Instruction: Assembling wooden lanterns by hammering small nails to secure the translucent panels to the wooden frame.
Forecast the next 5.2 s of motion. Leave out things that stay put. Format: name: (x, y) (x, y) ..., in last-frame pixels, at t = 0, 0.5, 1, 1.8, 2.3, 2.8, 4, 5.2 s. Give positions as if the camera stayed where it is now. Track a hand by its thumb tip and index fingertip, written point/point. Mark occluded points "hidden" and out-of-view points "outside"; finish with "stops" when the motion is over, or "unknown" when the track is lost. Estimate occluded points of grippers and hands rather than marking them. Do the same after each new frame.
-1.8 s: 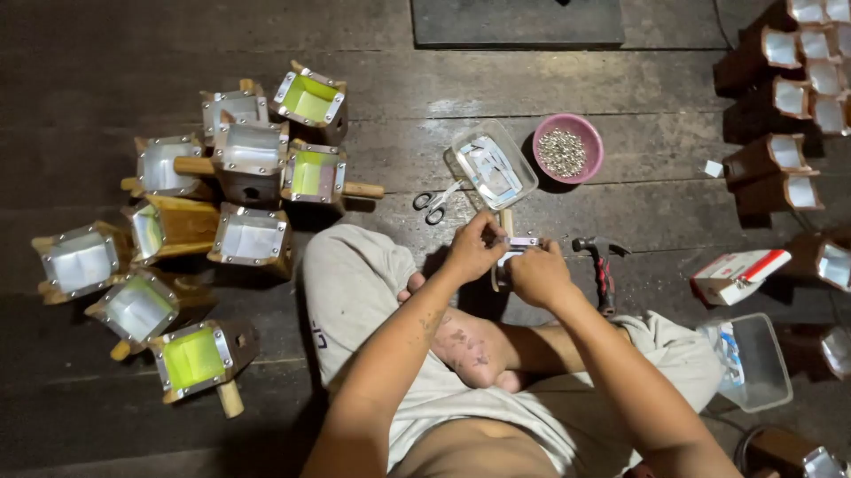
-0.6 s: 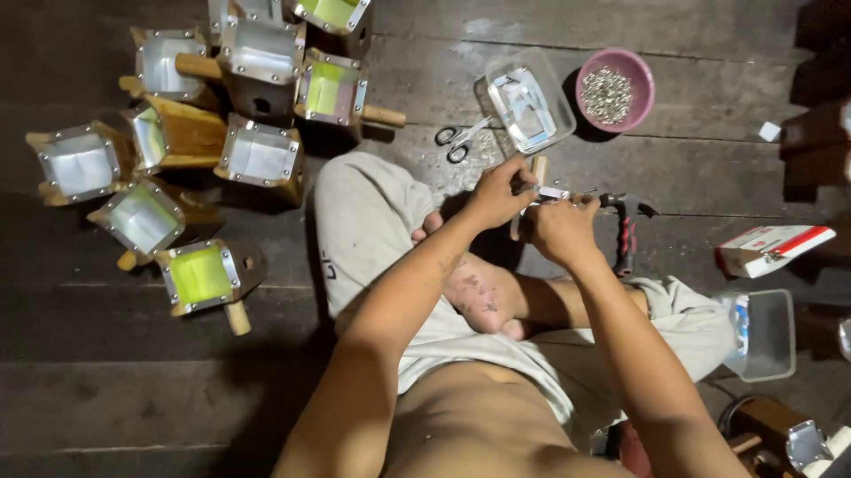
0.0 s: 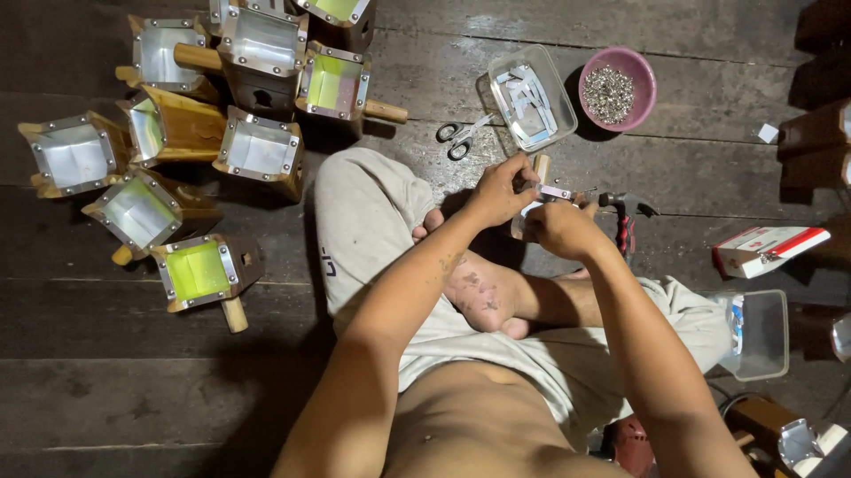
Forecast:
claw hammer with red and black handle: (625, 226) (625, 226) (625, 226) (625, 226) (625, 226) (625, 226) (635, 205) (586, 208)
left hand: (536, 197)/(526, 181) (534, 196)/(525, 183) (532, 195)/(527, 192) stops
right hand: (536, 230)/(530, 237) (549, 231)/(550, 221) (546, 195)/(547, 190) (539, 196)/(543, 196) (542, 190)/(542, 186) (552, 190)/(556, 187) (604, 241)/(645, 205) (548, 254)/(564, 220)

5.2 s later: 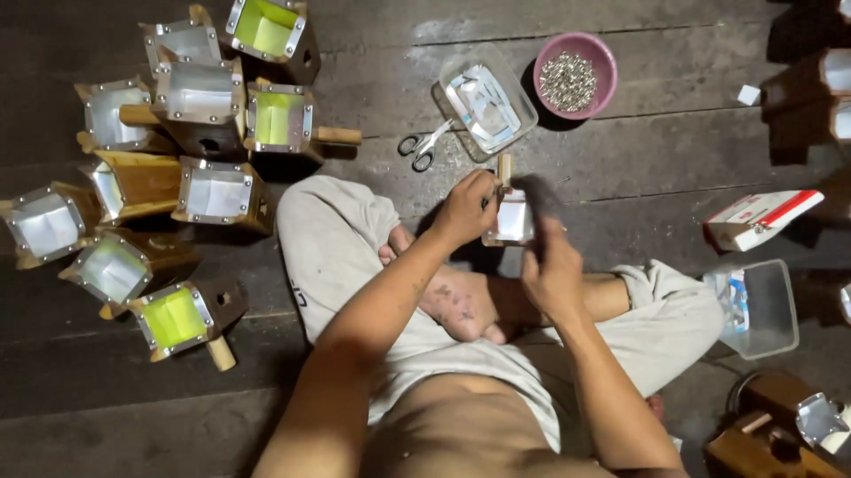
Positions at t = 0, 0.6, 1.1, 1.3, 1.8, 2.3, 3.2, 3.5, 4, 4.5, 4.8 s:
claw hammer with red and black handle: (540, 215) (635, 205) (606, 200) (589, 178) stops
small metal edging strip: hidden hidden hidden hidden hidden (509, 172) (511, 192) stops
left hand: (496, 196)/(491, 196) (506, 203)/(494, 187) (489, 206)/(490, 179) (491, 203)/(509, 186) (485, 212)/(485, 184) (489, 196)/(488, 172) (500, 196)/(511, 178) stops
right hand: (526, 255)/(539, 219) (595, 230)/(625, 194) (579, 222)/(599, 200) (571, 178)/(584, 150) (477, 116)/(468, 109) (522, 171)/(518, 160) (566, 175)/(563, 159) (556, 177)/(550, 179) (552, 211)/(564, 180) (551, 184)/(561, 164) (538, 189)/(547, 184)

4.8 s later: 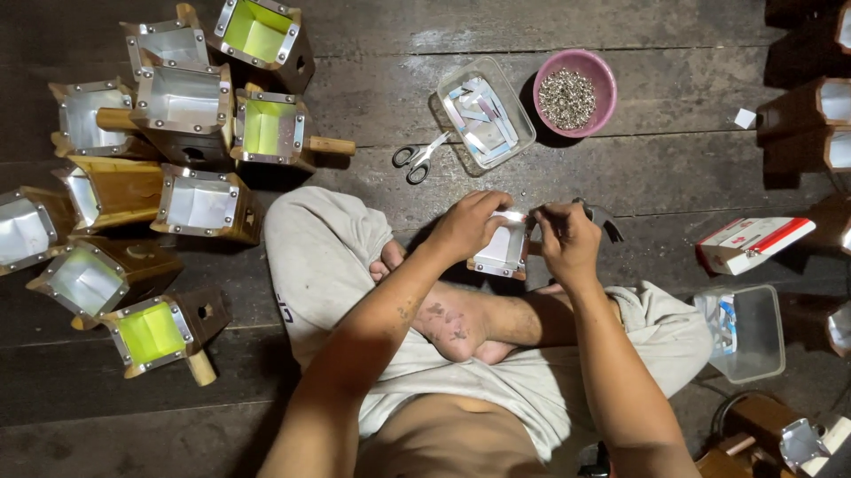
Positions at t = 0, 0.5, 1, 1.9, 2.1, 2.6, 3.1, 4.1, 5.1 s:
claw hammer with red and black handle: (598, 226) (598, 226) (598, 226) (598, 226) (598, 226) (598, 226) (592, 235) (591, 241) (509, 199)
right hand: (538, 215)/(547, 211) (540, 214)/(546, 220) (540, 214)/(547, 221) (532, 214)/(536, 223) (530, 219)/(532, 221) (526, 216)/(531, 223) (578, 248)/(595, 244) (572, 258)/(624, 223) (529, 222)/(540, 195)

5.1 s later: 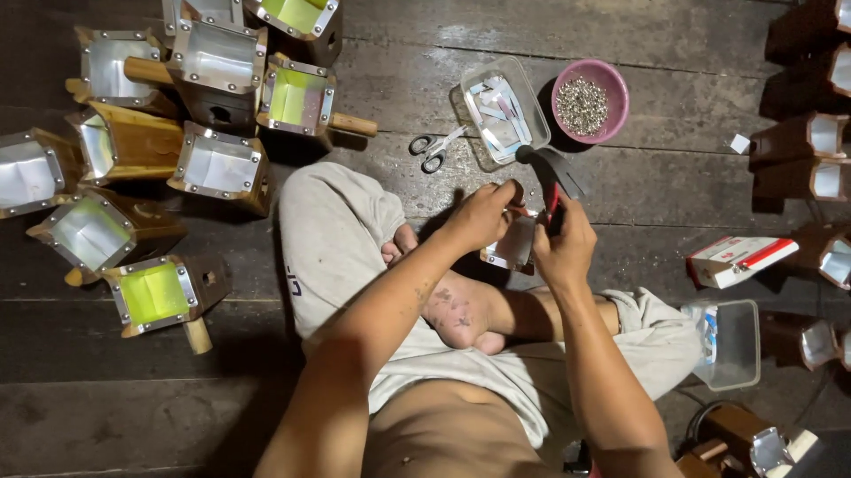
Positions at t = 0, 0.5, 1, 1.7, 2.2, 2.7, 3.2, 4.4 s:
claw hammer with red and black handle: (553, 190) (562, 192) (552, 180) (539, 180) (536, 180) (541, 179) (579, 226) (610, 203)
right hand: (538, 222)/(554, 196) (549, 225)/(566, 202) (538, 210)/(559, 196) (532, 212)/(548, 191) (532, 210)/(546, 189) (530, 212)/(554, 188) (553, 263)/(583, 224) (581, 206)/(591, 206)

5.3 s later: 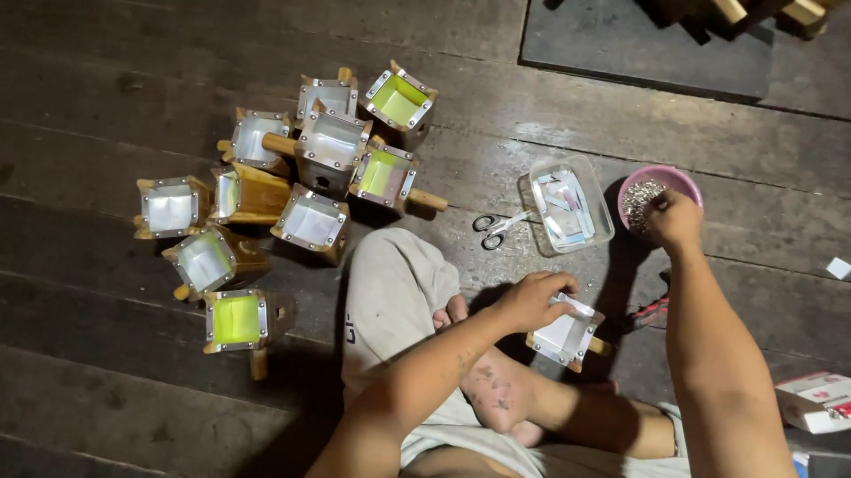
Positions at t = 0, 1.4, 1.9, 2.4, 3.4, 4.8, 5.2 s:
claw hammer with red and black handle: (652, 309) (652, 309) (652, 309) (664, 316) (637, 347) (650, 346) (650, 346)
right hand: (655, 210)/(655, 205) (599, 309)/(601, 310) (593, 310)/(603, 299) (644, 317)/(657, 316) (606, 378)/(636, 351) (664, 228)/(677, 205) (656, 215)/(658, 213)

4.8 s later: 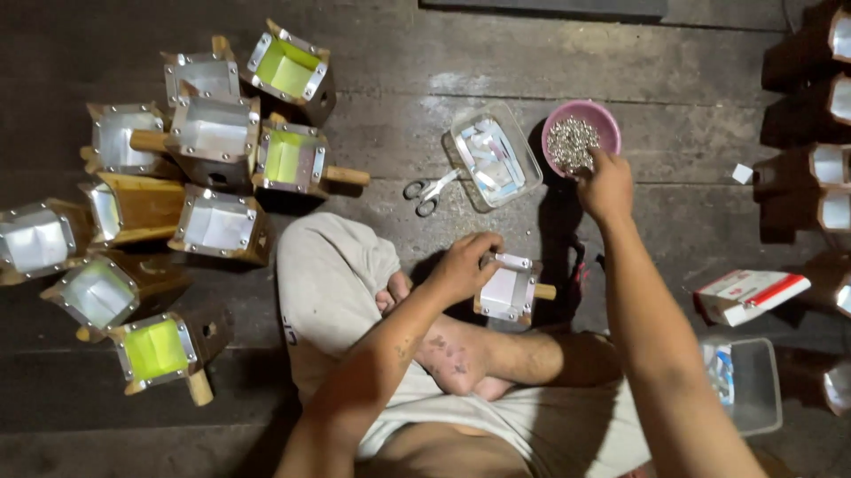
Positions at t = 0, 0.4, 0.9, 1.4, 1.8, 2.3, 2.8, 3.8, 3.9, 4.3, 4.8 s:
claw hammer with red and black handle: (578, 270) (578, 270) (578, 270) (578, 270) (578, 270) (578, 270) (578, 270) (583, 263) (580, 265) (553, 298) (551, 293)
left hand: (497, 265)/(502, 249) (500, 265)/(501, 255) (503, 261)/(495, 260) (504, 272)/(496, 260) (505, 272)/(497, 257) (504, 272)/(494, 254) (504, 271)/(494, 255) (499, 270)/(509, 265) (495, 272)/(506, 265) (493, 269)/(503, 263) (492, 268)/(498, 251)
right hand: (580, 175)/(589, 151) (571, 162)/(573, 160) (599, 150)/(600, 150) (534, 260)/(541, 249) (530, 265)/(528, 261) (516, 257)/(518, 257) (514, 260)/(516, 260) (579, 266)/(587, 277) (584, 277)/(585, 273) (535, 342)/(560, 305) (527, 337)/(553, 309)

